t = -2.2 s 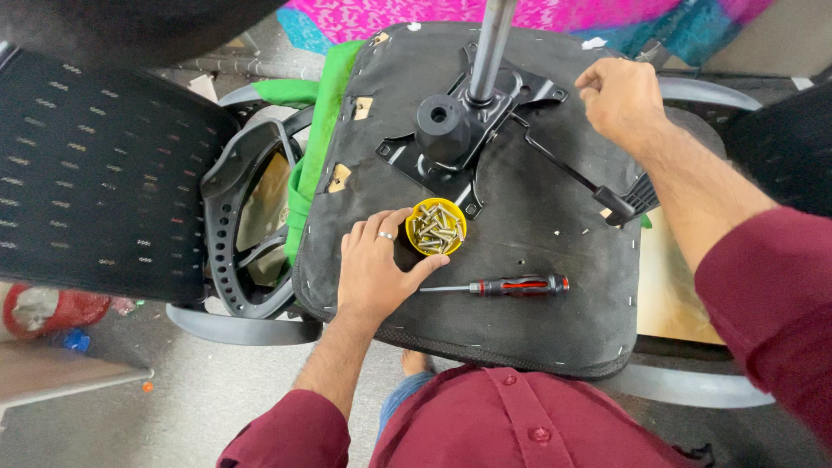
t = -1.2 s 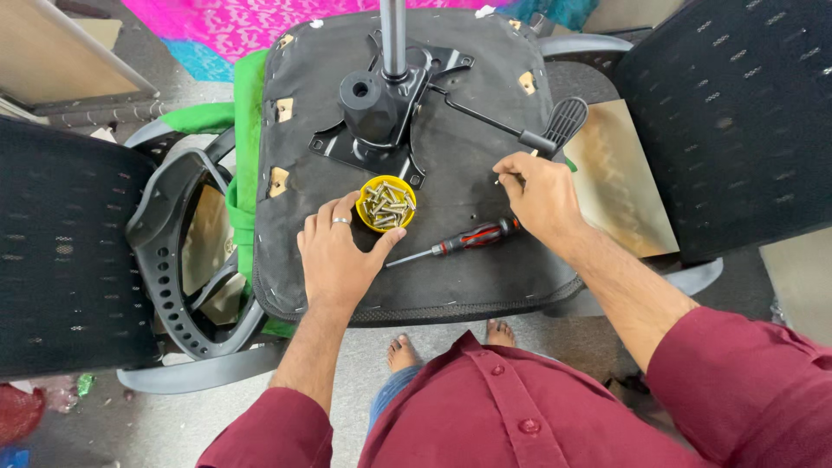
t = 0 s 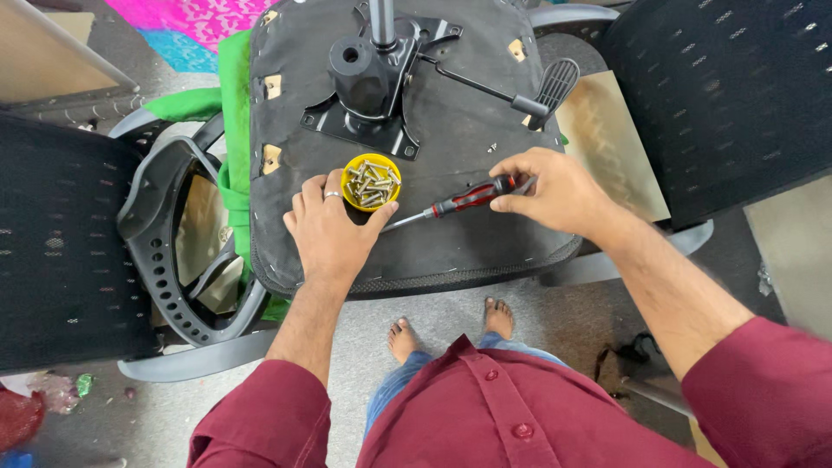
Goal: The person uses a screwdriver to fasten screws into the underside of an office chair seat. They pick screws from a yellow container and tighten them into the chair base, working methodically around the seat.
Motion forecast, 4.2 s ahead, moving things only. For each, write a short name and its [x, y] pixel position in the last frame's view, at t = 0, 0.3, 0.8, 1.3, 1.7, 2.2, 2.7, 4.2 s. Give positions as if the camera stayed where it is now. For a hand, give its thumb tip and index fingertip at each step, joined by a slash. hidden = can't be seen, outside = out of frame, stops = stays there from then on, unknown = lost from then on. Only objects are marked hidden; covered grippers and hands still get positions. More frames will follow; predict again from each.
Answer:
red and black screwdriver: [462, 200] [453, 147] [374, 134] [368, 123] [372, 122] [368, 128] [397, 137] [537, 105]
yellow container of screws: [370, 182] [337, 191] [334, 201] stops
silver screw: hidden hidden hidden hidden hidden hidden [340, 189] [421, 189]
left hand: [392, 209]/[341, 174] [360, 219]/[306, 180] [338, 198]/[323, 180] [334, 200]/[317, 187] [329, 197]/[317, 187] [310, 181]/[304, 183] [324, 186]/[331, 170] [410, 187]/[424, 182]
right hand: [495, 208]/[495, 175] [478, 134]/[481, 112] [378, 153]/[376, 81] [371, 146]/[364, 76] [375, 151]/[372, 70] [371, 158]/[365, 79] [397, 156]/[416, 72] [513, 129]/[614, 52]

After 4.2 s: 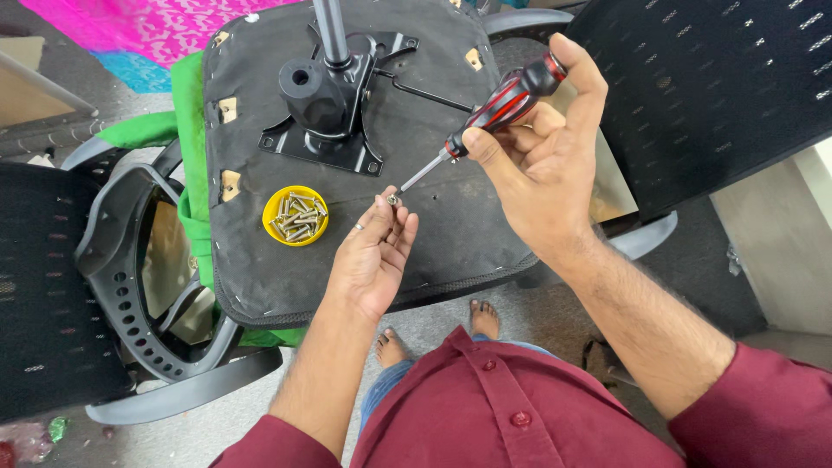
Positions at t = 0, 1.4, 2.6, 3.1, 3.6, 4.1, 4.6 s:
red and black screwdriver: [491, 114] [494, 101] [637, 113] [558, 95] [544, 134] [538, 136] [597, 114]
silver screw: [393, 200] [411, 197] [501, 201] [482, 200] [478, 198] [466, 156] [518, 114]
black chair tilt mechanism with gas lift and lever: [335, 94] [335, 94] [335, 94] [361, 105] [359, 101] [339, 106] [342, 96]
left hand: [381, 199]/[395, 193] [397, 192]/[411, 192] [505, 205]/[505, 194] [493, 201]/[486, 193] [489, 199]/[482, 192] [475, 159]/[465, 147] [526, 117]/[528, 95]
right hand: [475, 137]/[565, 58] [469, 131]/[554, 36] [623, 132]/[715, 58] [530, 100]/[548, 86] [515, 152]/[528, 134] [515, 151]/[523, 141] [604, 79]/[607, 86]

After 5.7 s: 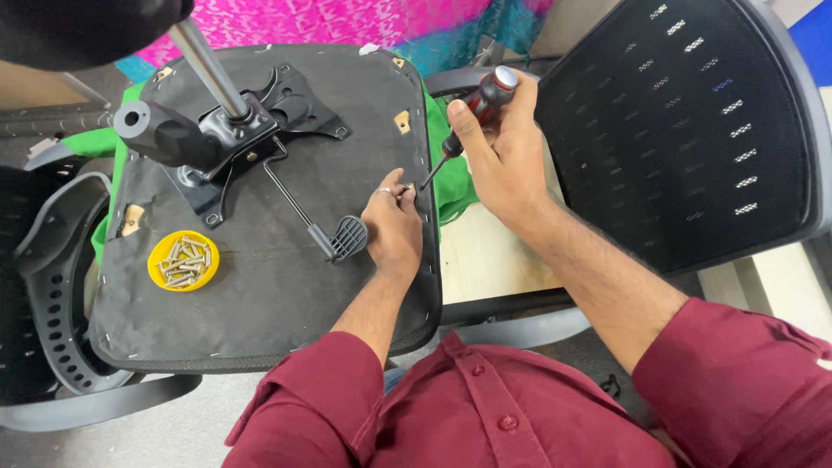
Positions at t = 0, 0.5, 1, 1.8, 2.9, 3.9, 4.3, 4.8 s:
red and black screwdriver: [471, 120] [459, 117] [446, 118] [427, 122] stops
left hand: [408, 190]/[399, 173] [419, 193]/[415, 182] [426, 197]/[419, 188] [428, 196]/[419, 186] [427, 196]/[417, 188] [423, 195]/[417, 187] [424, 193]/[416, 184] [422, 196]/[411, 176]
right hand: [460, 112]/[491, 90] [445, 111]/[482, 83] [424, 127]/[460, 75] [425, 140]/[429, 71] [423, 132]/[439, 74] [426, 131]/[451, 85] [424, 134]/[449, 94] [421, 134]/[451, 101]

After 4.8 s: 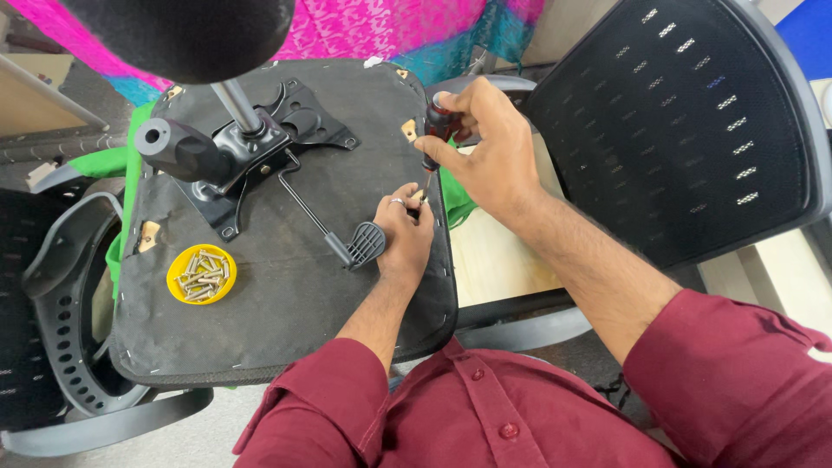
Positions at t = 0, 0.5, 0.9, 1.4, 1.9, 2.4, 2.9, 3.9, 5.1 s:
left hand: [425, 204]/[414, 185] [431, 236]/[422, 214] [436, 244]/[426, 215] [437, 245]/[417, 215] [434, 242]/[425, 224] [434, 241]/[424, 207] [424, 202]/[420, 195] stops
right hand: [425, 144]/[454, 112] [433, 149]/[455, 107] [429, 146]/[451, 104] [435, 147]/[450, 103] [422, 148]/[436, 102] [426, 146]/[443, 101] [427, 147]/[446, 108] [422, 147]/[433, 111] [429, 145]/[441, 108]

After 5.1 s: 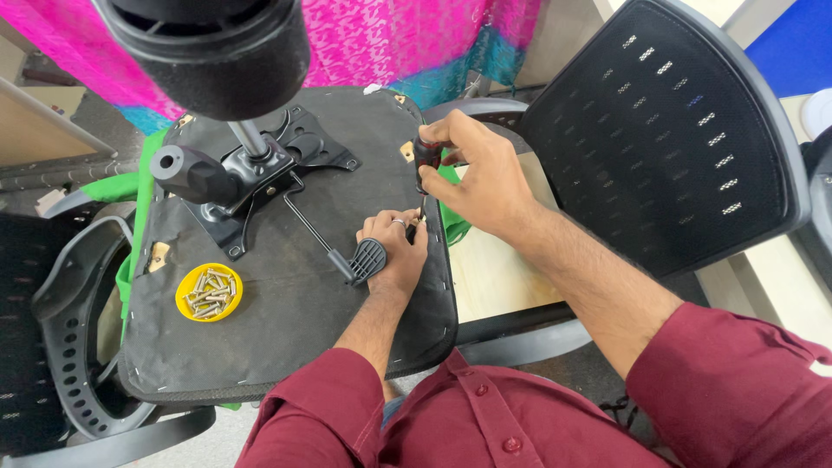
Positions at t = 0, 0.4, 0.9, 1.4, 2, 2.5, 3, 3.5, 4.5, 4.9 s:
right hand: [422, 170]/[432, 136] [419, 172]/[427, 136] [407, 171]/[425, 142] [414, 175]/[425, 139] [424, 166]/[440, 134] [421, 169]/[440, 138] [412, 176]/[430, 143] [408, 189]/[424, 152] [401, 175]/[424, 144] [408, 183]/[432, 150]

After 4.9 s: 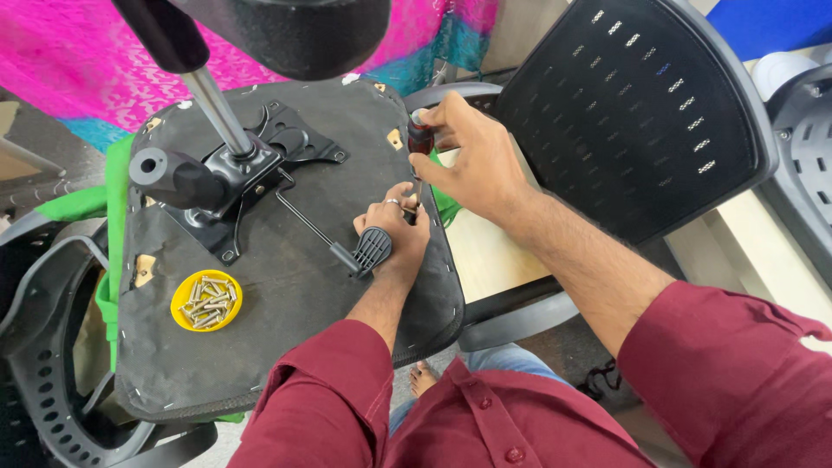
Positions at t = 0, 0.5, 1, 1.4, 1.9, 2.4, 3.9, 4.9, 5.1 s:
left hand: [423, 210]/[411, 187] [426, 212]/[416, 208] [427, 211]/[415, 207] [425, 211]/[415, 206] [426, 211]/[415, 208] [427, 210]/[417, 208] [427, 209]/[417, 206] [427, 198]/[420, 194] [427, 198]/[418, 189]
right hand: [414, 162]/[436, 125] [422, 152]/[445, 120] [425, 152]/[446, 120] [427, 152]/[447, 120] [421, 156]/[443, 126] [419, 150]/[443, 123] [414, 151]/[438, 117] [413, 153]/[433, 126] [421, 153]/[439, 124]

